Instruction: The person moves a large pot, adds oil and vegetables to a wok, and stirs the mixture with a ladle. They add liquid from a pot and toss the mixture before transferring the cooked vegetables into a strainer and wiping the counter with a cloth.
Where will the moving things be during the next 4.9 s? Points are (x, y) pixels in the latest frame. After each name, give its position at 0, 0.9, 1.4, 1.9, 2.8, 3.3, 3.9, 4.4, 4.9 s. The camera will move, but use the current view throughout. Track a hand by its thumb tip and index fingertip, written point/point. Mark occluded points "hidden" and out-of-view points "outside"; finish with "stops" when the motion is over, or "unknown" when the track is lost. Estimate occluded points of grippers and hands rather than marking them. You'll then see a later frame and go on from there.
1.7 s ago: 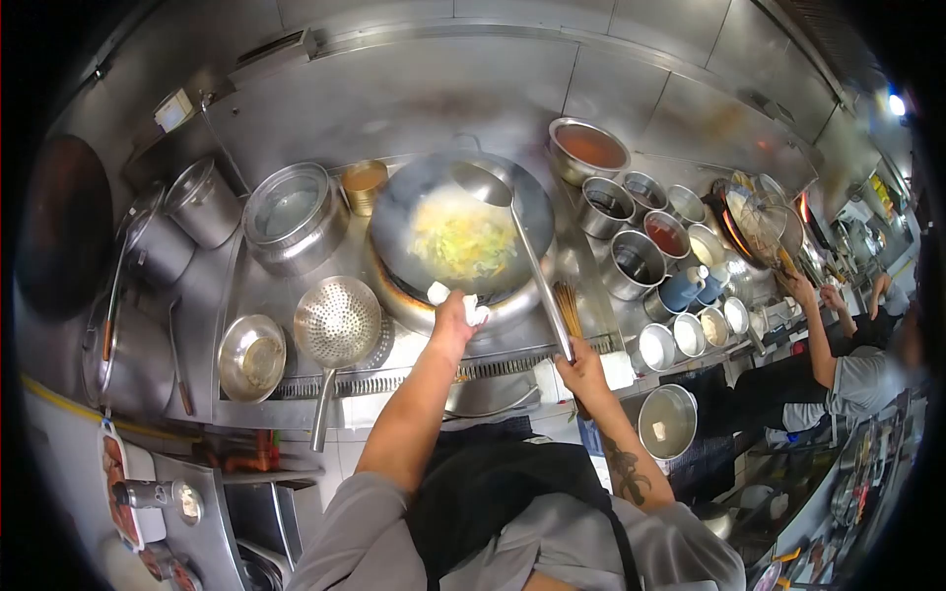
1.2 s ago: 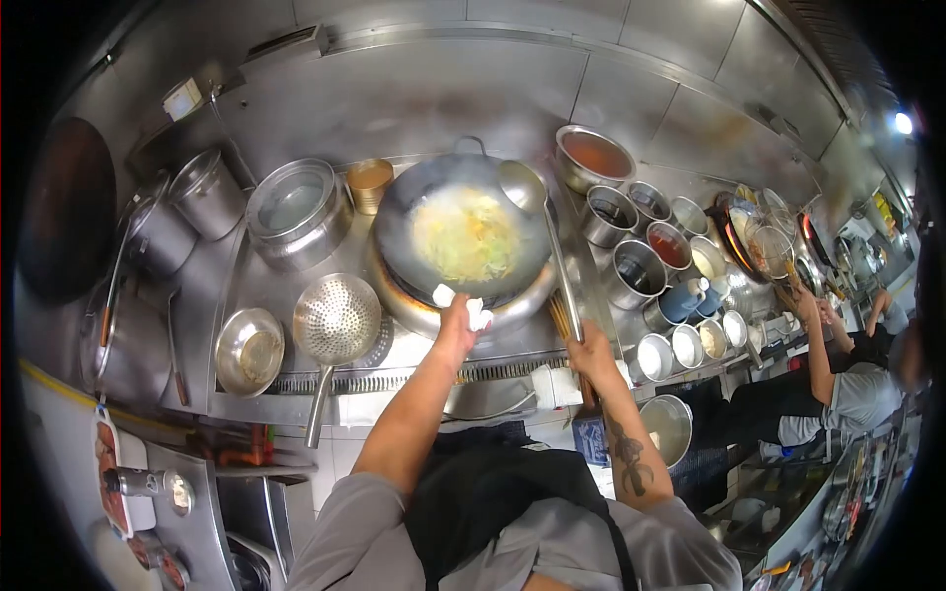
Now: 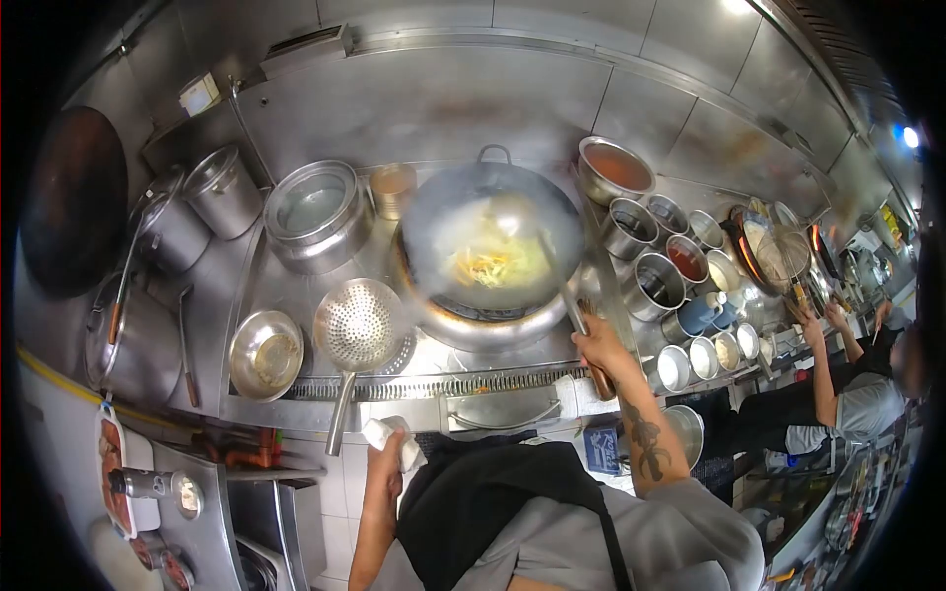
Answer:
long-handled metal ladle: (554, 269) (544, 300) (557, 279) (519, 279) (541, 291) (575, 277) (567, 274) (543, 291) (553, 297)
white cloth: (390, 439) (398, 428) (411, 430) (404, 437) (406, 438) (369, 439) (357, 467) (355, 435) (370, 428)
sliced green and orange vegetables: (491, 259) (528, 245) (496, 248) (489, 255) (485, 260) (500, 259) (502, 268) (498, 266) (484, 263)
left hand: (400, 431)/(396, 424) (409, 424)/(403, 417) (421, 425)/(412, 417) (413, 429)/(406, 421) (415, 429)/(410, 422) (380, 434)/(369, 427) (354, 454)/(350, 446) (356, 426)/(357, 419) (375, 420)/(369, 409)
right hand: (574, 334)/(575, 330) (566, 360)/(563, 353) (575, 338)/(572, 333) (546, 329)/(545, 332) (578, 359)/(573, 351) (591, 340)/(590, 328) (602, 353)/(595, 343) (598, 380)/(594, 352) (593, 381)/(595, 351)

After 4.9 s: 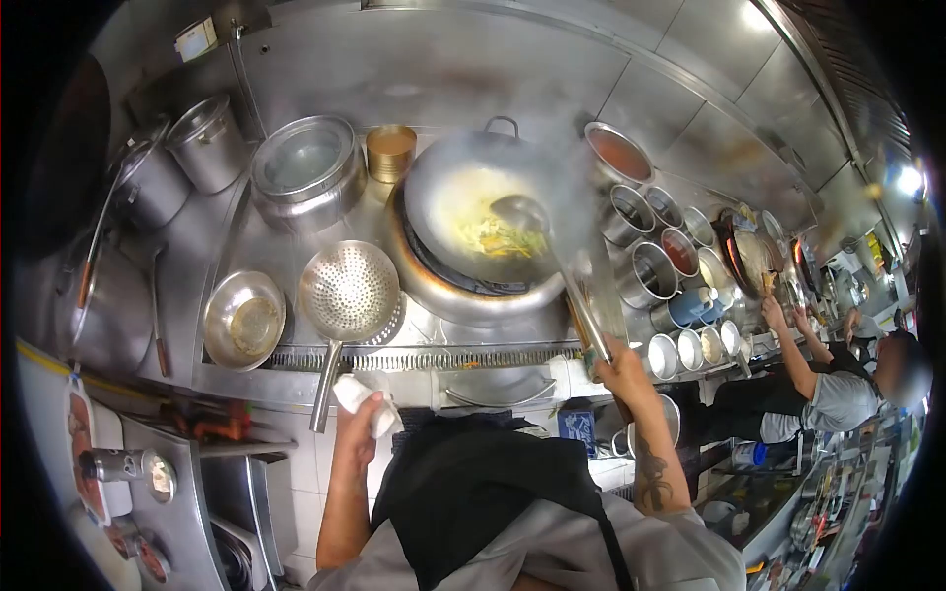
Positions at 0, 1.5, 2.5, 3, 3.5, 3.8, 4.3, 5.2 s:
long-handled metal ladle: (565, 275) (559, 258) (584, 247) (569, 253) (561, 270) (540, 262) (579, 275) (623, 256)
white cloth: (365, 403) (422, 409) (414, 417) (426, 415) (441, 411) (473, 384) (495, 291) (498, 309)
sliced green and orange vegetables: (497, 233) (499, 231) (505, 224) (511, 238) (509, 229) (509, 227) (503, 229) (519, 231)
left hand: (371, 395)/(364, 382) (404, 392)/(418, 386) (405, 406)/(410, 396) (395, 399)/(423, 390) (404, 392)/(445, 388) (439, 355)/(477, 359) (482, 269)/(506, 278) (507, 295)/(508, 297)
right hand: (600, 362)/(603, 333) (586, 314)/(584, 315) (592, 313)/(589, 306) (590, 329)/(581, 315) (586, 333)/(581, 324) (565, 329)/(564, 320) (592, 359)/(599, 342) (631, 354)/(638, 337)

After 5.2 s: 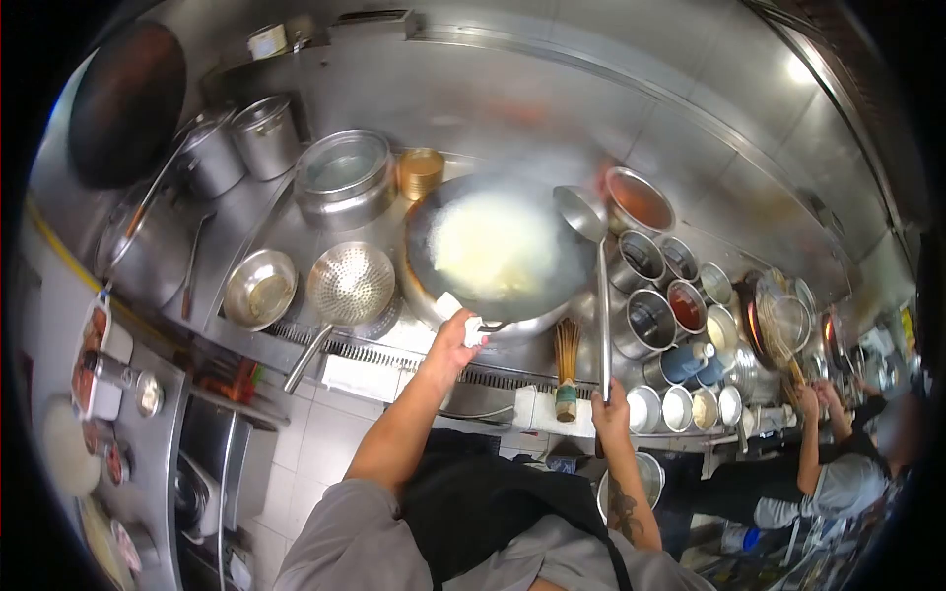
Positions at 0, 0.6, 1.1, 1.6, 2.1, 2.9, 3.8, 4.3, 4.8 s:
large black wok: (498, 248) (461, 272) (438, 278) (433, 275) (428, 272) (424, 266) (412, 247) (420, 231) (449, 248)
long-handled metal ladle: (603, 293) (570, 280) (526, 283) (497, 278) (469, 268) (437, 248) (385, 211) (392, 179) (383, 287)
white cloth: (463, 321) (417, 359) (381, 371) (370, 369) (369, 365) (366, 366) (360, 355) (372, 344) (403, 343)
sliced green and orange vegetables: (494, 251) (448, 283) (399, 294) (390, 285) (386, 279) (364, 286) (350, 288) stops
left hand: (473, 309)/(474, 311) (428, 352)/(430, 352) (389, 364)/(394, 364) (378, 363)/(383, 362) (376, 358)/(380, 360) (371, 358)/(379, 360) (362, 341)/(370, 345) (375, 330)/(385, 335) (408, 331)/(414, 336)
right hand: (595, 394)/(608, 379) (576, 385)/(581, 369) (548, 394)/(554, 370) (544, 379)/(552, 346) (495, 340)/(500, 326) (489, 309)/(476, 268) (442, 252)/(416, 211) (463, 227)/(431, 182) (402, 328)/(419, 307)

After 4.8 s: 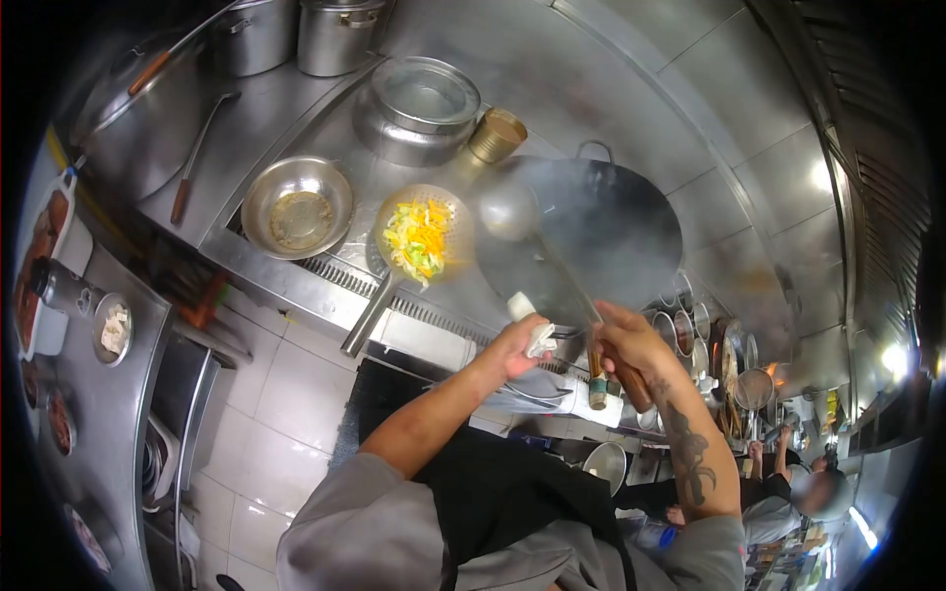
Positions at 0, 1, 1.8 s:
large black wok: (579, 242) (581, 243) (606, 243)
long-handled metal ladle: (566, 276) (682, 281) (713, 291)
white cloth: (534, 327) (550, 307) (563, 297)
left hand: (545, 317)/(548, 323) (564, 304)/(562, 305) (574, 288)/(569, 291)
right hand: (600, 327)/(594, 306) (660, 372)/(659, 358) (698, 316)/(696, 317)

